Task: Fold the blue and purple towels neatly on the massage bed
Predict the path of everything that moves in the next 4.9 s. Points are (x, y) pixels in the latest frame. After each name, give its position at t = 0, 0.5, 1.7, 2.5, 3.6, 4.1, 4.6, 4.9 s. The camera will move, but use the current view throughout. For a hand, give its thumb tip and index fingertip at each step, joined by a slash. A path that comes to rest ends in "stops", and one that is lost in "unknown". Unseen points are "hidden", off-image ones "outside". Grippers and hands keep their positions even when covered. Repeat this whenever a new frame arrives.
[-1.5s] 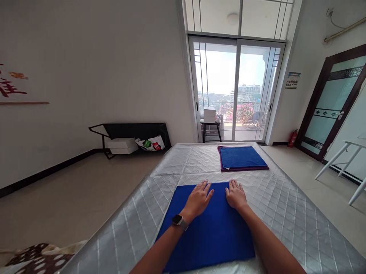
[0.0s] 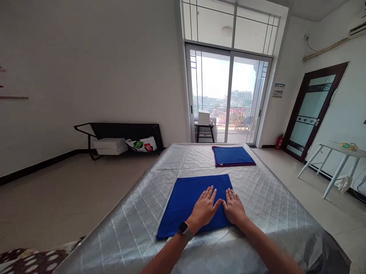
left hand: (217, 200)/(216, 190) (184, 211)/(180, 200) (194, 211)/(188, 200) (174, 217)/(169, 204) (185, 189)/(180, 182) (184, 189)/(181, 182) (218, 188)/(217, 180) (215, 186)/(214, 179)

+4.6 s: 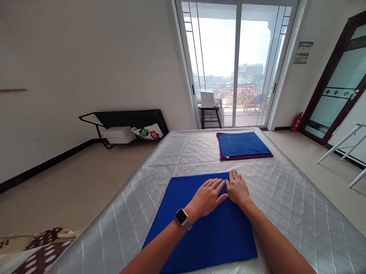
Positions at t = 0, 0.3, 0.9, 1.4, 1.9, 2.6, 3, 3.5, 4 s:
left hand: (224, 192)/(223, 179) (220, 187)/(219, 176) (184, 183)/(180, 175) (186, 182)/(181, 174) (203, 189)/(202, 178) (179, 198)/(174, 187) (181, 196)/(176, 185) (206, 205)/(202, 190) (200, 215)/(197, 197)
right hand: (228, 180)/(230, 170) (226, 179)/(230, 169) (227, 178)/(231, 169) (228, 181)/(231, 170) (226, 188)/(231, 177) (226, 188)/(231, 177) (228, 192)/(232, 179) (230, 203)/(235, 189) (231, 203)/(235, 188)

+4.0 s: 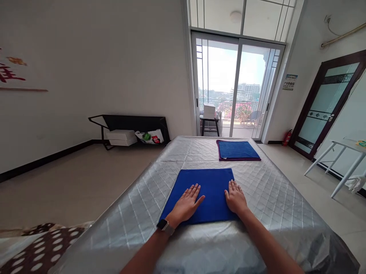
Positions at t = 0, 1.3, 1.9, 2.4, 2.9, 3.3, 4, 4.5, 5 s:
left hand: (202, 198)/(199, 187) (226, 204)/(224, 192) (180, 210)/(173, 197) (200, 197)/(194, 185) (210, 188)/(206, 179) (187, 184)/(181, 177) (184, 186)/(179, 179) (222, 182)/(219, 174) (182, 178)/(178, 173)
right hand: (225, 190)/(229, 181) (225, 199)/(228, 188) (225, 199)/(229, 188) (222, 186)/(227, 178) (222, 187)/(226, 179) (224, 188)/(226, 179) (221, 176)/(225, 170) stops

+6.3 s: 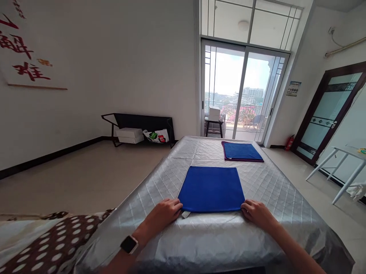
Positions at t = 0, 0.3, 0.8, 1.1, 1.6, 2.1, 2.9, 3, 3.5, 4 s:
folded blue towel: (212, 188) (215, 185) (236, 197) (246, 190) (243, 140) (241, 150) (239, 152) (240, 151) (238, 159) (224, 181)
stack of blue and purple towels: (241, 151) (241, 151) (241, 151) (241, 151) (241, 151) (241, 151) (241, 151) (241, 151) (239, 158) (224, 183)
left hand: (178, 209)/(180, 213) (176, 203)/(184, 201) (187, 183)/(188, 187) (205, 167)/(207, 170) (227, 123)/(226, 124) (227, 155)/(229, 155) (227, 158)/(224, 157) (227, 159)/(224, 157) (224, 164)/(219, 164) (192, 181)/(186, 179)
right hand: (245, 207)/(240, 211) (252, 197)/(246, 196) (292, 186)/(287, 181) (292, 169)/(287, 166) (267, 128)/(265, 128) (261, 156)/(258, 156) (259, 159)/(258, 159) (258, 159)/(259, 159) (257, 165)/(260, 168) (249, 195)/(249, 193)

